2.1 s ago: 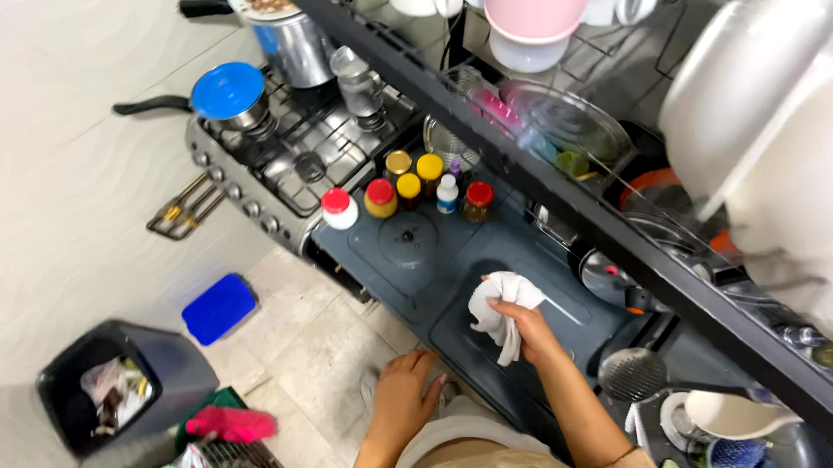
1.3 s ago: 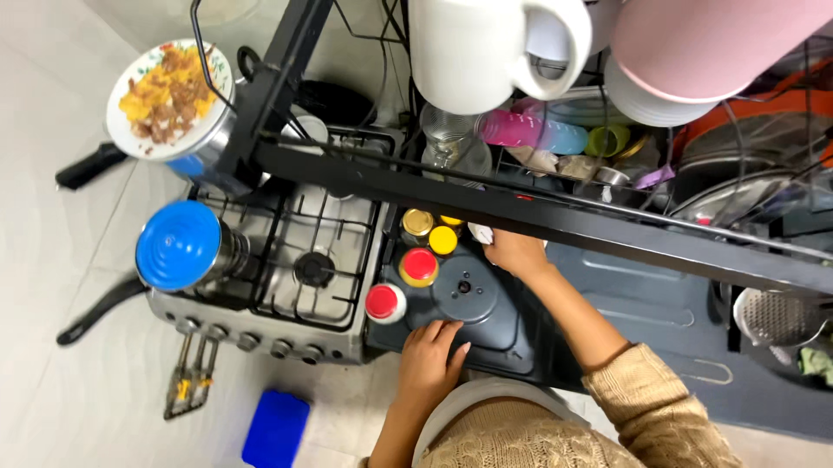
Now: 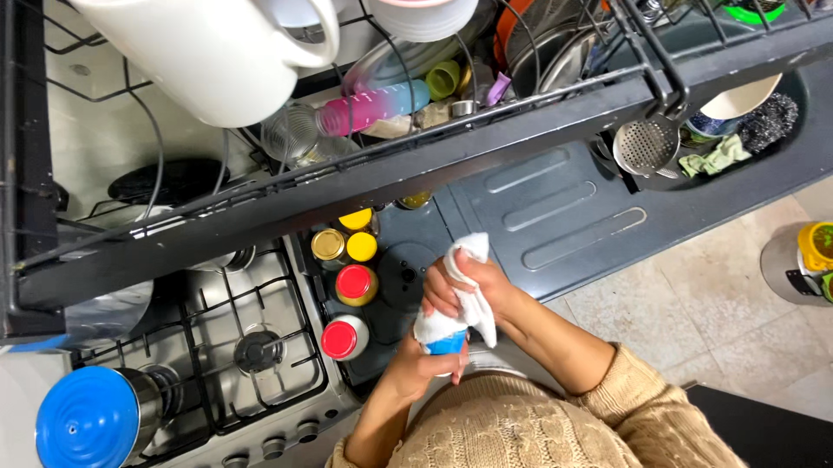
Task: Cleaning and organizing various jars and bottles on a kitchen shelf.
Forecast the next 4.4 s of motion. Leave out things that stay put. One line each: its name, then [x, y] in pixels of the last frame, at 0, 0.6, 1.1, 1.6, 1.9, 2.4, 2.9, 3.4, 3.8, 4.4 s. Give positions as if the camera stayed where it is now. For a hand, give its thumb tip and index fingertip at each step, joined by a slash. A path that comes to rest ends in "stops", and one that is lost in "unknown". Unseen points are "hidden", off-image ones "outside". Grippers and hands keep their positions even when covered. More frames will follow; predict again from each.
white cloth: [462, 296] [461, 267] [455, 266] [450, 263] [455, 293] [453, 258] [477, 267] [467, 296] [448, 305] [467, 281]
small white bottle with blue label: [445, 338] [445, 311] [440, 301] [431, 302] [434, 324] [444, 318] [457, 319] [448, 329] [444, 322] [477, 328]
left hand: [465, 361]/[465, 344] [466, 325]/[450, 311] [451, 304]/[433, 296] [450, 320]/[437, 303] [445, 330]/[431, 325] [465, 346]/[453, 322] [416, 303]/[400, 272] [411, 339]/[401, 289] [448, 347]/[379, 301] [503, 340]/[458, 299]
right hand: [458, 253]/[473, 291] [438, 231]/[450, 268] [443, 225]/[449, 249] [460, 239]/[414, 236] [446, 274]/[421, 268] [482, 233]/[437, 219] [446, 289]/[446, 272] [450, 335]/[425, 291] [467, 276]/[433, 293] [456, 261]/[445, 280]

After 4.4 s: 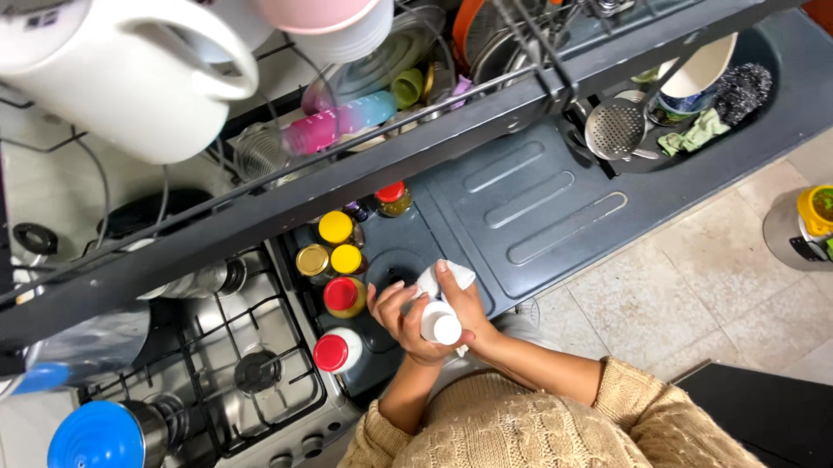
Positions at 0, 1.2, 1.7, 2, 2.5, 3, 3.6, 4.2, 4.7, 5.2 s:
white cloth: [445, 279] [534, 256] [375, 241] [379, 247] [417, 291] [430, 275] [429, 289] [440, 290] [435, 284] [424, 273]
small white bottle with blue label: [440, 325] [494, 236] stops
small purple spray bottle: [357, 212] hidden hidden hidden [378, 280] [417, 287] [413, 292] [409, 297] [428, 313] [377, 300]
left hand: [471, 334]/[427, 298] [506, 246]/[497, 217] [452, 291]/[436, 279] [418, 302]/[409, 293] [419, 285]/[374, 259] [443, 319]/[409, 282] [355, 334]/[362, 284] [416, 284]/[391, 272] [451, 317]/[421, 294] [400, 291]/[377, 286]
right hand: [432, 261]/[424, 281] [526, 232]/[524, 225] [379, 240]/[368, 227] [350, 218]/[356, 228] [399, 290]/[374, 277] [394, 282]/[395, 245] [402, 282]/[404, 277] [437, 268]/[417, 274] [424, 266]/[411, 285] [402, 283]/[419, 268]

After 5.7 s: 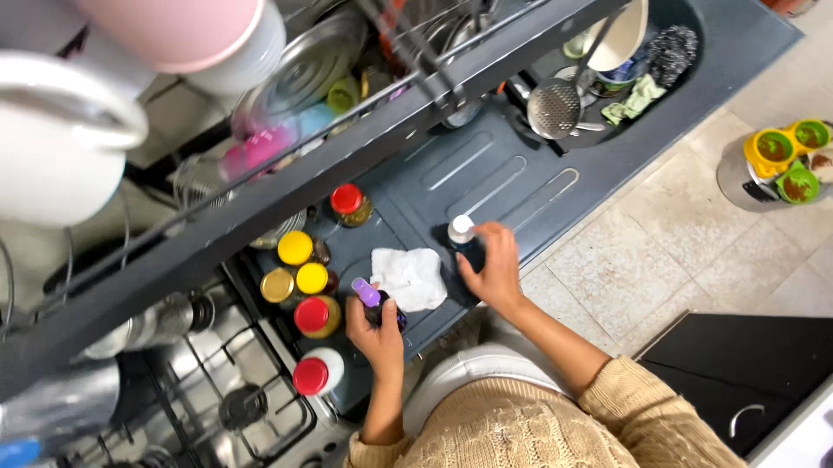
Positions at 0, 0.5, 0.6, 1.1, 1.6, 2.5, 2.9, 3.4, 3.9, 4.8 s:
small white bottle with blue label: [461, 234] [473, 235] [496, 227] [689, 194] outside outside outside outside outside outside
small purple spray bottle: [377, 304] [430, 281] [450, 270] [679, 200] outside outside outside outside outside outside
left hand: [387, 297]/[374, 288] [434, 274]/[428, 260] [449, 265]/[447, 251] [671, 203]/[660, 190] outside outside outside outside outside outside
right hand: [459, 256]/[473, 229] [461, 251]/[474, 218] [481, 243]/[495, 221] [679, 213]/[680, 193] outside outside outside outside outside outside

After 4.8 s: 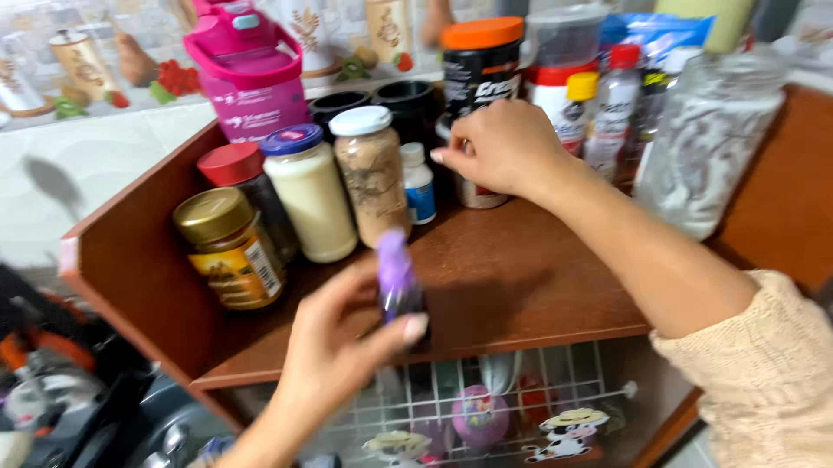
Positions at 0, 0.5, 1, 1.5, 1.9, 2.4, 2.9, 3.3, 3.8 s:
small purple spray bottle: [401, 294] [461, 198] [451, 182] [450, 182] [450, 182] [450, 182] [450, 182] [450, 182] hidden
left hand: [422, 323]/[404, 268] [474, 221]/[440, 197] [446, 225]/[448, 217] [437, 304]/[419, 303] [375, 371]/[365, 341] [381, 374]/[358, 344] outside outside outside
right hand: [436, 154]/[463, 159] [478, 200]/[491, 201] [467, 196]/[489, 200] [453, 203]/[488, 195] [441, 169]/[459, 177] [463, 204]/[506, 220] [526, 451]/[535, 465] outside outside

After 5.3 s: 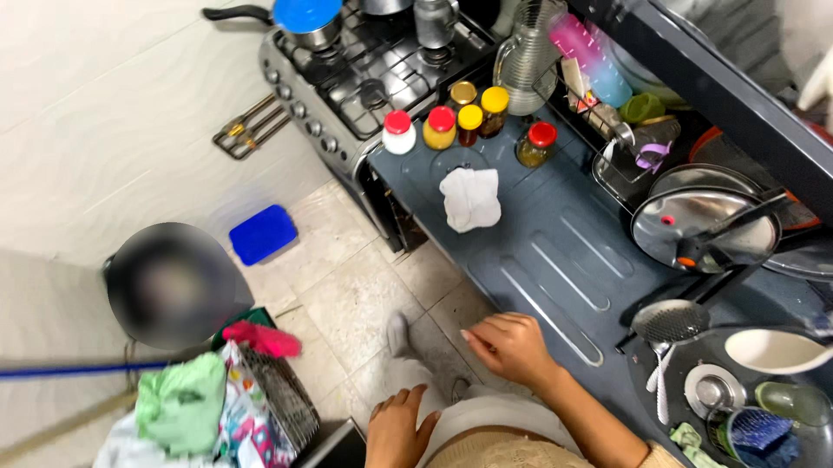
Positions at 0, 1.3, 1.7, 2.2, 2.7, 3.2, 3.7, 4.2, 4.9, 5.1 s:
white cloth: [470, 199] [470, 199] [470, 199] [470, 199] [473, 186] [446, 135] [462, 132] [437, 118] [449, 106] [448, 94]
large glass jar with yellow lid: [493, 109] [503, 95] [495, 121] [446, 161] [419, 180] [433, 144] [421, 143] [426, 120] [419, 118] [419, 95]
left hand: [437, 409]/[424, 384] [406, 192]/[411, 177] [402, 190]/[407, 176] [443, 172]/[451, 142] [420, 191]/[430, 178] [429, 134]/[426, 120] [414, 131]/[431, 115] [420, 111]/[425, 83] [412, 74]/[425, 69] [395, 72]/[415, 50]
right hand: [465, 332]/[477, 340] [488, 98]/[504, 81] [488, 104]/[510, 104] [435, 142]/[470, 112] [459, 198]/[468, 184] [427, 134]/[455, 121] [464, 133]/[468, 121] [415, 109]/[442, 102] [456, 79]/[472, 95] [444, 86]/[454, 84]

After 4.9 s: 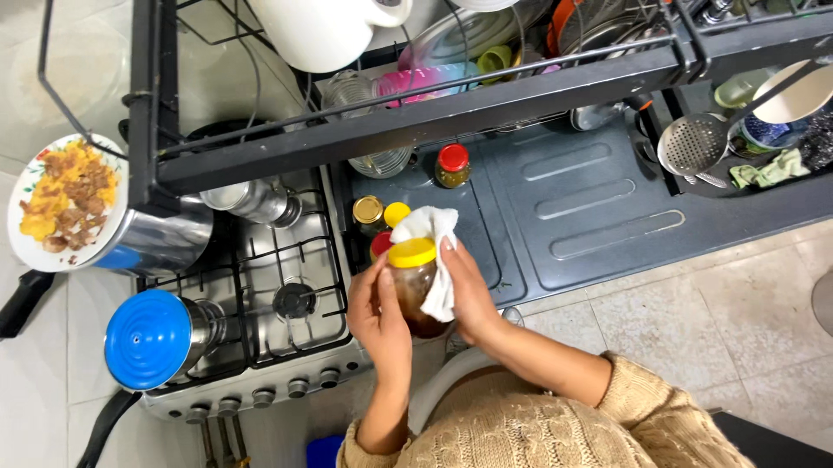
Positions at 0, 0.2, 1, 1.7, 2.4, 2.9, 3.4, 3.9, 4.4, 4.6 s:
white cloth: [433, 250] [424, 244] [445, 247] [544, 273] [752, 284] outside outside outside outside outside
large glass jar with yellow lid: [419, 286] [404, 276] [429, 285] [509, 300] [727, 307] outside outside outside outside hidden
left hand: [383, 275]/[384, 258] [409, 306]/[376, 263] [443, 305]/[422, 254] [531, 330]/[522, 258] [812, 350]/[762, 281] outside outside outside outside outside
right hand: [433, 233]/[428, 217] [434, 250]/[410, 231] [470, 253]/[445, 260] [550, 255]/[530, 266] [758, 294]/[719, 295] outside outside outside outside outside

